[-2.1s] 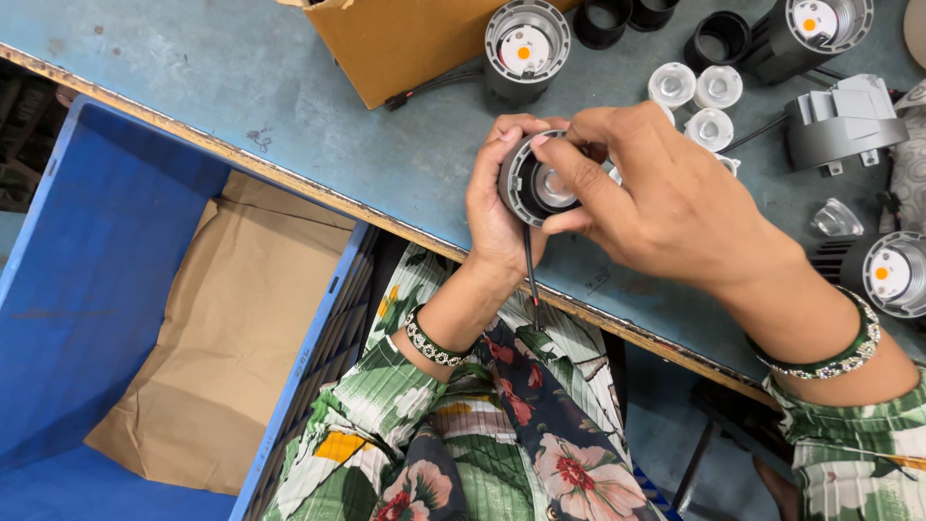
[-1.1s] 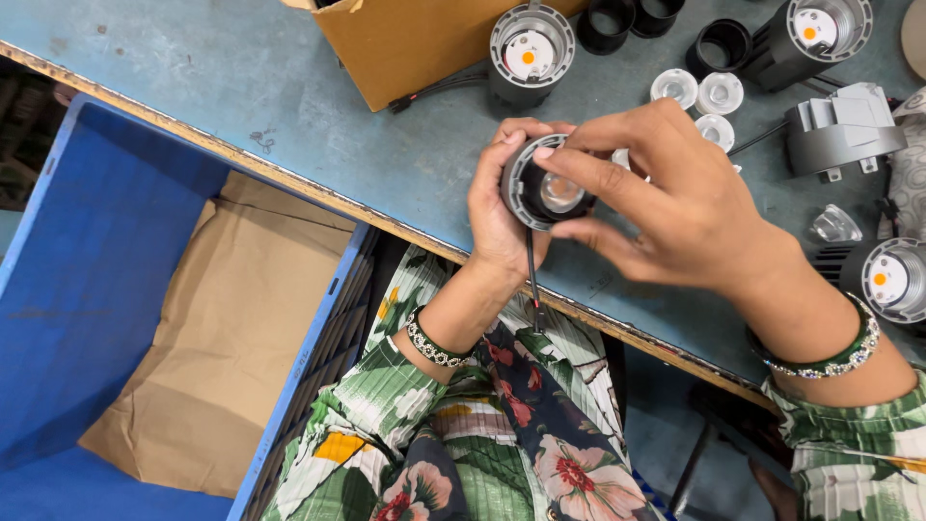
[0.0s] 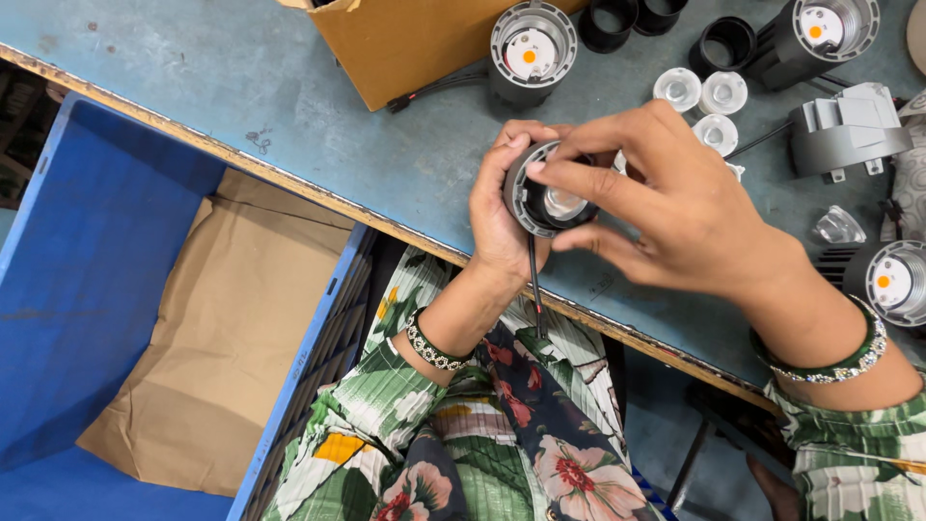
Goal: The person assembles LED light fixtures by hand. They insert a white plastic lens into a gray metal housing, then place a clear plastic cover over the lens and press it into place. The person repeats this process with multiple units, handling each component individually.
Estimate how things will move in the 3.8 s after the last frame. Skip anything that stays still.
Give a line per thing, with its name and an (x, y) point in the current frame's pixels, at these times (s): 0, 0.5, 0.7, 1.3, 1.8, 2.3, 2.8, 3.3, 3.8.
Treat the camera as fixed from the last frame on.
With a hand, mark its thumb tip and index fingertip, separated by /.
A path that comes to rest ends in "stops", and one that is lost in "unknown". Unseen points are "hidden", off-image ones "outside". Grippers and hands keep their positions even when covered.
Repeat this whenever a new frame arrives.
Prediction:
gray metal light housing with lens: (548, 188) (553, 187) (549, 188) (553, 188) (554, 189) (555, 188) (554, 188) (542, 188) (575, 185)
black plastic ring: (561, 194) (567, 193) (562, 195) (565, 194) (565, 195) (567, 195) (565, 195) (744, 120) outside
left hand: (515, 139)/(543, 136) (518, 141)/(550, 140) (513, 140)/(545, 136) (516, 140)/(549, 138) (517, 140)/(550, 140) (520, 143)/(553, 141) (519, 142)/(552, 140) (497, 144)/(530, 138) (536, 137)/(565, 139)
right hand: (559, 247)/(549, 172) (536, 238)/(571, 155) (556, 246)/(553, 165) (560, 239)/(556, 170) (560, 239)/(553, 181) (556, 238)/(556, 176) (543, 245)/(573, 148) (730, 179)/(795, 76) outside

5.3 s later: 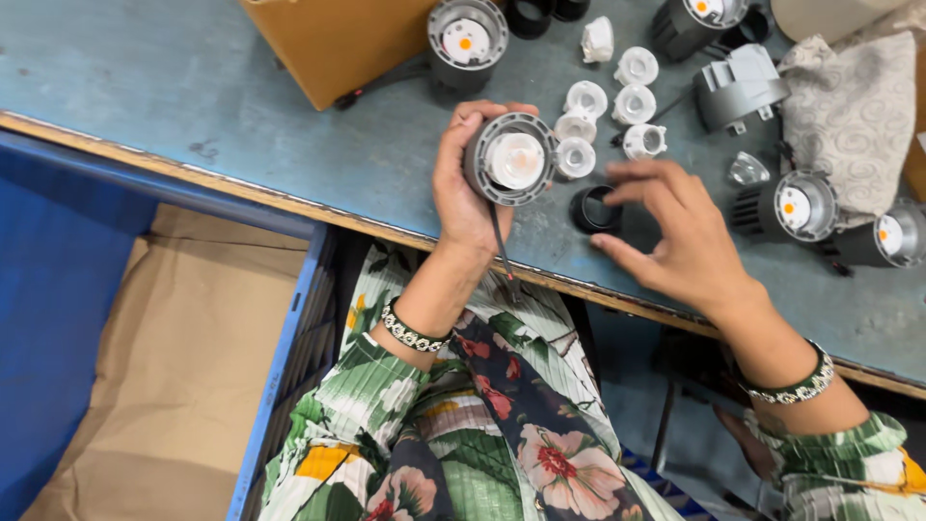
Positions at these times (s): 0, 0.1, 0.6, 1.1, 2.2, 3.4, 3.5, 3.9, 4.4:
black plastic ring: (596, 210) (598, 212) (540, 163) (516, 166) (529, 157) (528, 164) stops
right hand: (604, 243)/(618, 206) (599, 241)/(611, 195) (549, 195)/(546, 138) (533, 196)/(514, 136) (507, 201)/(530, 121) (547, 201)/(523, 135) (547, 195)/(522, 140) (530, 199)/(524, 133) (516, 211)/(520, 138)

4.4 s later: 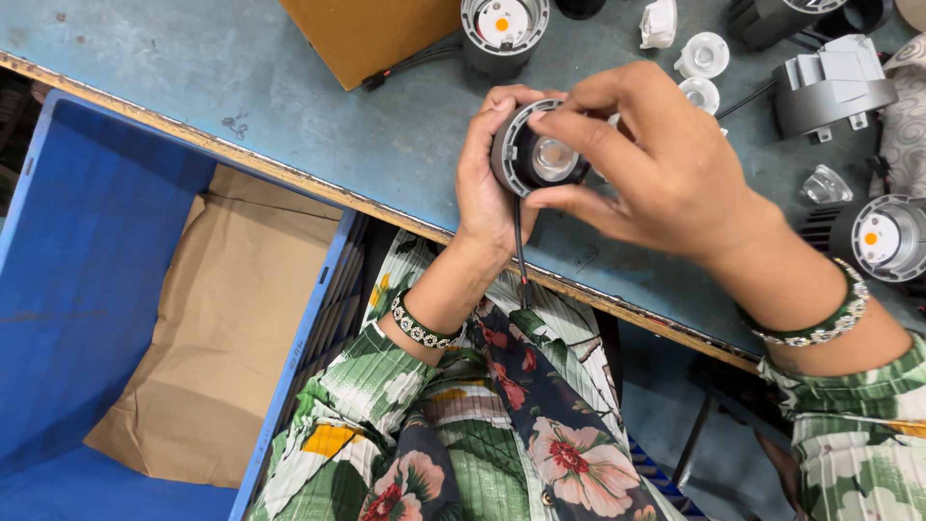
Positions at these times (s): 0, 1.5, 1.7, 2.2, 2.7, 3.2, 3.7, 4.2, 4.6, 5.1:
right hand: (537, 201)/(545, 123) (521, 202)/(564, 106) (558, 204)/(543, 133) (560, 203)/(544, 143) (542, 206)/(548, 117) (532, 212)/(558, 103) (550, 194)/(548, 115) (535, 198)/(571, 104) (542, 195)/(561, 107) (533, 194)/(577, 114)

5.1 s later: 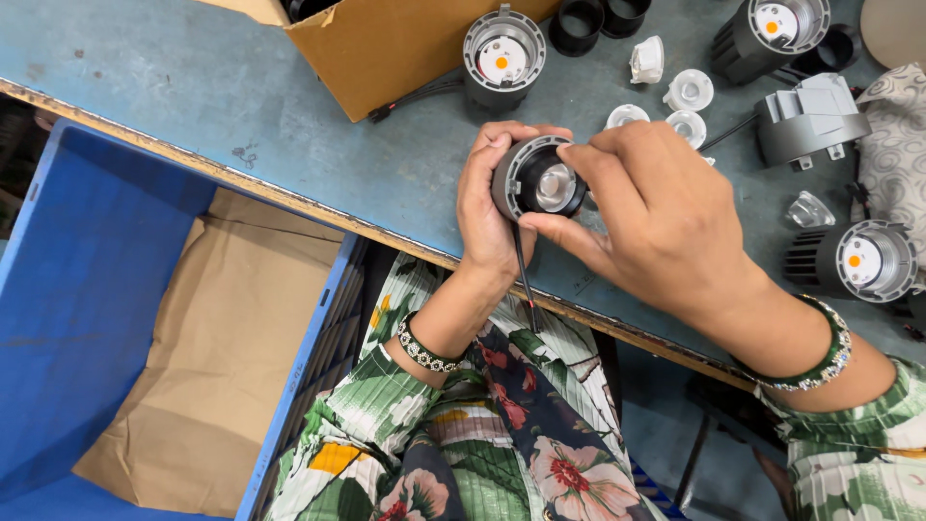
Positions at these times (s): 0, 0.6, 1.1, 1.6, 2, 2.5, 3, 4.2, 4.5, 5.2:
black plastic ring: (553, 184) (547, 188) (550, 180) (546, 189) (548, 190) (553, 190) (562, 163) (571, 166) (544, 181) (551, 188)
right hand: (532, 223)/(572, 150) (556, 217)/(531, 166) (531, 222)/(560, 138) (547, 228)/(545, 158) (551, 233)/(535, 163) (554, 227)/(542, 169) (530, 207)/(568, 125) (558, 200)/(577, 126) (564, 207)/(531, 151) (546, 233)/(552, 145)

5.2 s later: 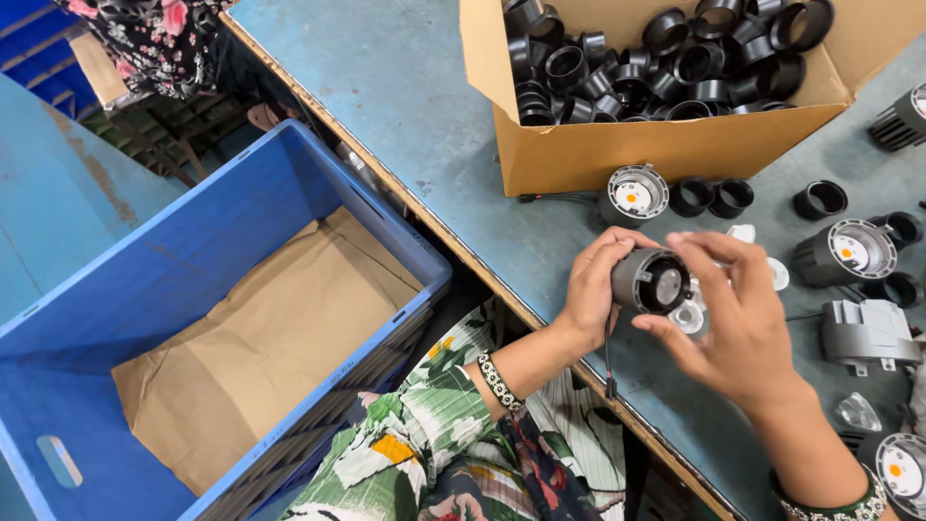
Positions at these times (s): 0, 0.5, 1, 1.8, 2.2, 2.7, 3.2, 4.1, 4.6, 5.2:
black plastic ring: (663, 284) (658, 275) (661, 276) (652, 278) (659, 283) (677, 267) (682, 268) (657, 277) (648, 281) (655, 293)
left hand: (622, 241)/(644, 245) (610, 235)/(635, 240) (612, 230)/(636, 233) (617, 236)/(642, 240) (628, 243)/(653, 253) (624, 226)/(651, 233) (621, 226)/(647, 231) (610, 231)/(624, 242) (598, 232)/(617, 233) (608, 242)/(625, 250)
right hand: (643, 318)/(677, 252) (636, 294)/(677, 255) (653, 305)/(656, 254) (644, 302)/(665, 253) (648, 301)/(655, 263) (657, 289)/(686, 241) (653, 287)/(699, 241) unknown

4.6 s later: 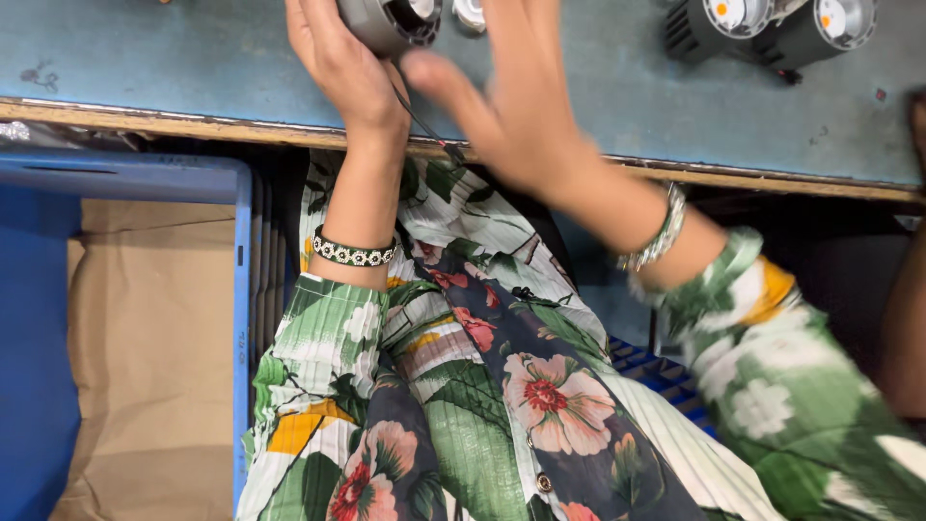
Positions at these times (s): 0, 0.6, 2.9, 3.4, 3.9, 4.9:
gray metal light housing with lens: (391, 17) (397, 17) (427, 21) (403, 19) (410, 16) (430, 5)
left hand: outside outside outside/(380, 11) outside/(358, 24) outside/(351, 1) outside
right hand: (440, 79)/(459, 23) (545, 145)/(552, 140) (464, 22)/outside (462, 71)/(490, 2) (547, 144)/(548, 141) (378, 202)/(373, 162)

